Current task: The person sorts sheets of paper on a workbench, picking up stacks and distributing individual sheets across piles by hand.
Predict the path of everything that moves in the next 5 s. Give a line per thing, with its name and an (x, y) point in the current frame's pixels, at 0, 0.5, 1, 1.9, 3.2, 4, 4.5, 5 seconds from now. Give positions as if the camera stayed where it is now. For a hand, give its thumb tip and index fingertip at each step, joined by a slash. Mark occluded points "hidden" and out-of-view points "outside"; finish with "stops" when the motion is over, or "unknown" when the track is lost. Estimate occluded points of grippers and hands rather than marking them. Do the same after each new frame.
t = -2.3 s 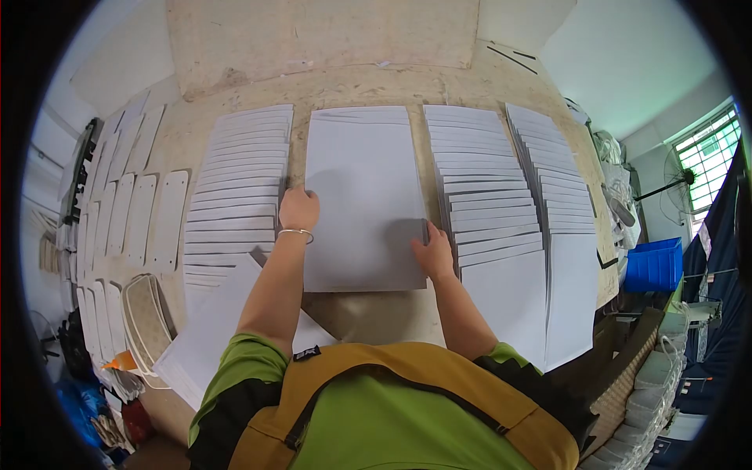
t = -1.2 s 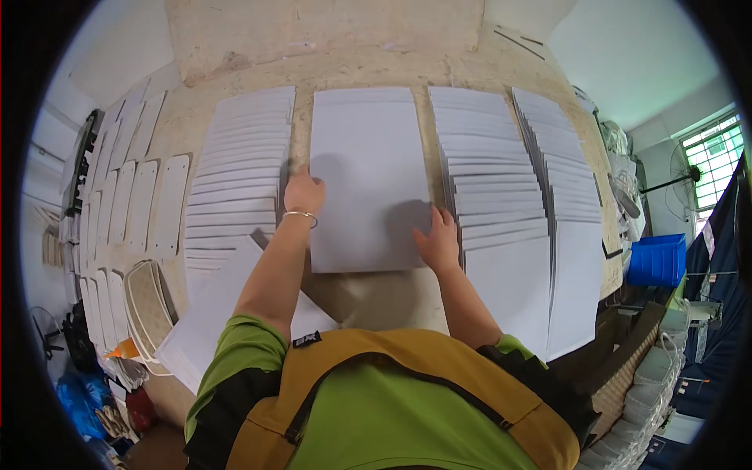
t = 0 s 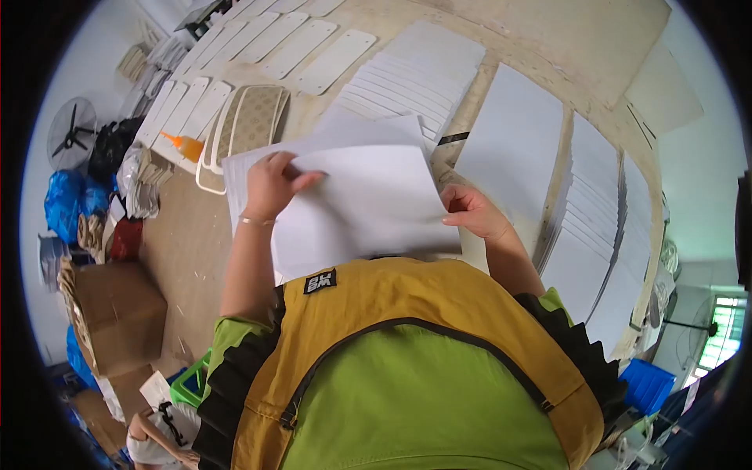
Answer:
staggered batch of white sheets: (358, 206) (354, 187) (363, 186) (362, 187) (364, 189) (229, 150) (353, 187) (350, 185)
left hand: (316, 177)/(290, 146) (330, 139)/(305, 136) (356, 154)/(341, 122) (361, 144)/(351, 120) (366, 142)/(352, 118) (173, 104)/(153, 105) (368, 134)/(336, 127) (365, 136)/(333, 128)
right hand: (445, 219)/(442, 212) (413, 189)/(420, 194) (419, 188)/(430, 194) (418, 190)/(426, 193) (413, 196)/(416, 183) (389, 194)/(386, 165) (406, 202)/(411, 207) (404, 204)/(411, 210)

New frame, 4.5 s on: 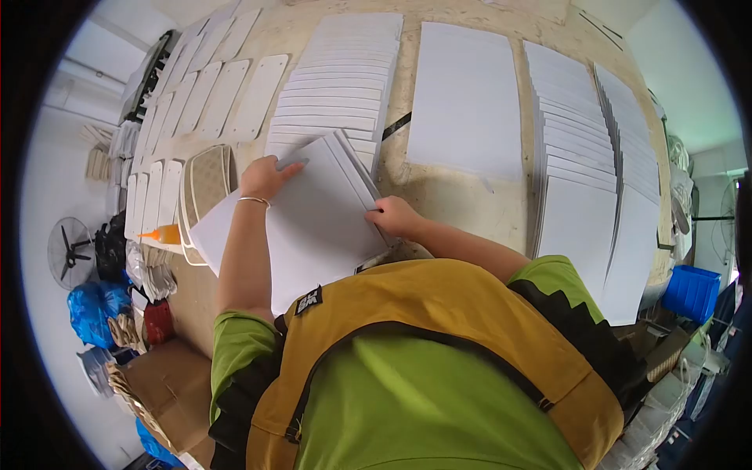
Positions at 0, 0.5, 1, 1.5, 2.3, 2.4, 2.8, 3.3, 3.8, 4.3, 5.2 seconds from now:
staggered batch of white sheets: (315, 217) (312, 214) (311, 215) (297, 228) (142, 228) (198, 184) (655, 240) (583, 288) (574, 276) (573, 274) (571, 228)
staggered batch of white sheets: hidden hidden hidden hidden (324, 198) (324, 198) (324, 198) (324, 198) (324, 198) (324, 198) (280, 236)
left hand: (302, 165)/(274, 169) (303, 167)/(274, 169) (302, 169)/(277, 169) (289, 184)/(271, 164) (71, 347)/(75, 342) (60, 309)/(67, 301) (623, 128)/(589, 138) (557, 256)/(551, 259) (547, 243)/(540, 246) (547, 243)/(535, 247) (347, 280)/(320, 244)
right hand: (366, 215)/(376, 216) (366, 217)/(378, 218) (374, 203)/(389, 198) (353, 232)/(352, 225) (304, 279)/(286, 211) (302, 278)/(299, 200) (674, 271)/(677, 258) (604, 300)/(608, 296) (595, 278)/(601, 274) (596, 280)/(602, 278) (366, 214)/(374, 198)

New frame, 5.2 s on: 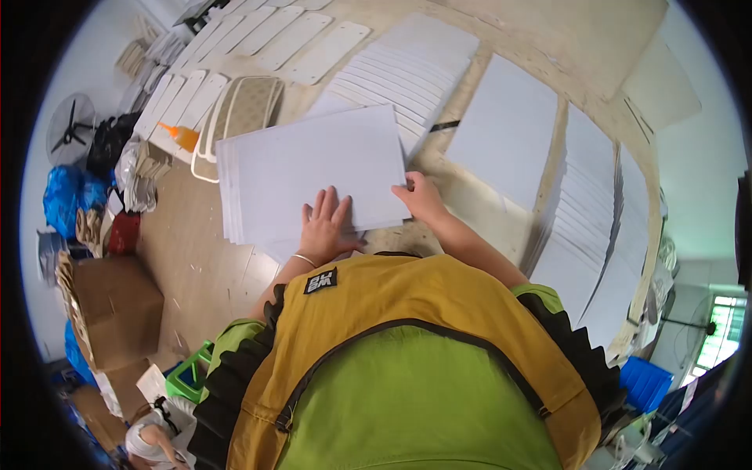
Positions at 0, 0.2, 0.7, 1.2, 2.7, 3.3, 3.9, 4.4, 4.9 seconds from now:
staggered batch of white sheets: (315, 170) (293, 175) (288, 173) (298, 178) (298, 178) (298, 181) (310, 175) (325, 170) (326, 169)
left hand: (354, 240)/(345, 195) (338, 220)/(328, 186) (101, 221)/(104, 224) (139, 196)/(129, 165) (342, 145)/(331, 120) (341, 144)/(326, 121) (337, 122)/(313, 118) (347, 128)/(324, 121) (348, 127)/(328, 112)
right hand: (397, 186)/(407, 176) (361, 165)/(360, 157) (345, 207)/(334, 175) (350, 180)/(346, 158) (369, 156)/(384, 158) (369, 159)/(385, 160) (370, 159)/(380, 167) (375, 162)/(383, 171) (388, 165)/(397, 168)

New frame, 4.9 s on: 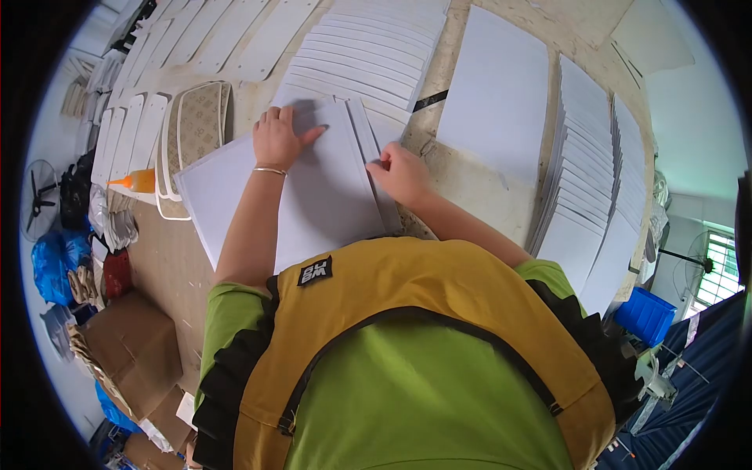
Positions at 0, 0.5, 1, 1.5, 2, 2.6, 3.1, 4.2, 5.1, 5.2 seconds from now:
staggered batch of white sheets: (305, 190) (303, 192) (308, 189) (310, 188) (293, 193) (291, 195) (94, 292) (288, 185) stops
left hand: (317, 127)/(290, 114) (318, 133)/(290, 125) (319, 124)/(290, 124) (323, 125)/(295, 113) (341, 160)/(312, 119) (249, 167)/(216, 174) (69, 367)/(73, 377) (273, 137)/(243, 145) (272, 145)/(249, 133) (271, 149)/(248, 136)
right hand: (374, 166)/(385, 165) (367, 184)/(377, 179) (368, 185)/(380, 185) (370, 185)/(385, 183) (363, 178)/(369, 151) (337, 180)/(322, 167) (336, 219)/(315, 193) (353, 206)/(368, 211) (364, 169)/(370, 155) (355, 180)/(353, 165)

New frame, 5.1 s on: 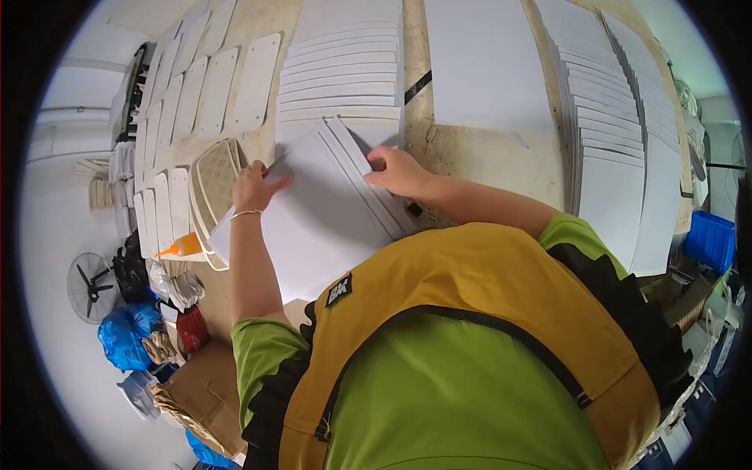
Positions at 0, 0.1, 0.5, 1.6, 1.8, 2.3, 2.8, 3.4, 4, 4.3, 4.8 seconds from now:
staggered batch of white sheets: (317, 214) (312, 215) (302, 220) (282, 226) (291, 213) (290, 207) (290, 212) (181, 186) (504, 53) (498, 80) (493, 83)
left hand: (286, 181)/(263, 178) (287, 184)/(263, 180) (274, 201)/(249, 208) (236, 188)/(224, 203) (256, 176)/(242, 192) (260, 174)/(243, 186) (249, 194)/(238, 195) (147, 324)/(140, 313) (442, 12)/(418, 19) (448, 39)/(440, 45) (444, 40)/(434, 47)
right hand: (372, 176)/(375, 160) (366, 190)/(361, 175) (341, 188)/(328, 182) (355, 202)/(351, 199) (357, 197)/(359, 199) (351, 194)/(362, 194) (353, 192)/(363, 190) (383, 214)/(351, 154) (562, 88)/(561, 82) (547, 95)/(544, 93) (540, 89)/(540, 89)

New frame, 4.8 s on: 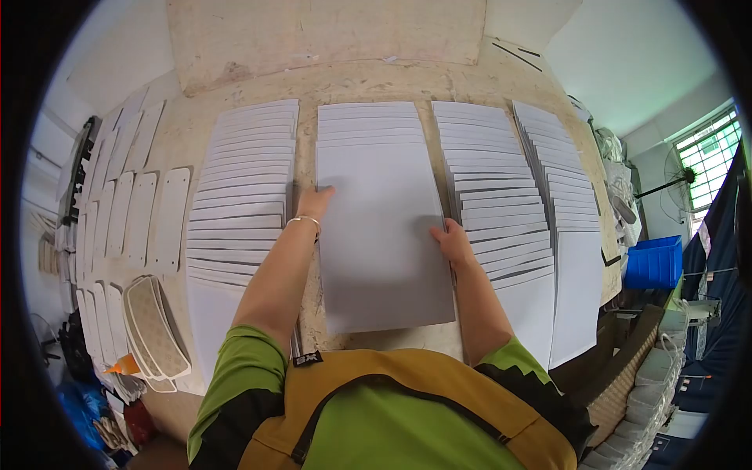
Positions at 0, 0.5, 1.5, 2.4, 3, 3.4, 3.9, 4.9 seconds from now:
staggered batch of white sheets: (382, 229) (381, 230) (386, 244) (386, 244) (386, 244) (386, 244) (386, 244) hidden
fanned bundle of white sheets: (226, 288) (226, 288) (259, 325) (225, 344) (177, 371) (183, 399) (101, 410) (248, 312)
single white sheet: hidden hidden hidden hidden (281, 365) (274, 345) (317, 289) (392, 242)
left hand: (333, 188)/(326, 191) (332, 189)/(324, 191) (199, 289)/(175, 289) (197, 397)/(185, 378) (176, 456)/(165, 444) (181, 468)/(163, 451) unknown
right hand: (432, 228)/(433, 225) (431, 232)/(433, 230) (373, 286)/(372, 259) (342, 319)/(330, 290) (265, 346)/(259, 301) (271, 319)/(275, 287) (339, 274)/(334, 261) (441, 231)/(439, 213)

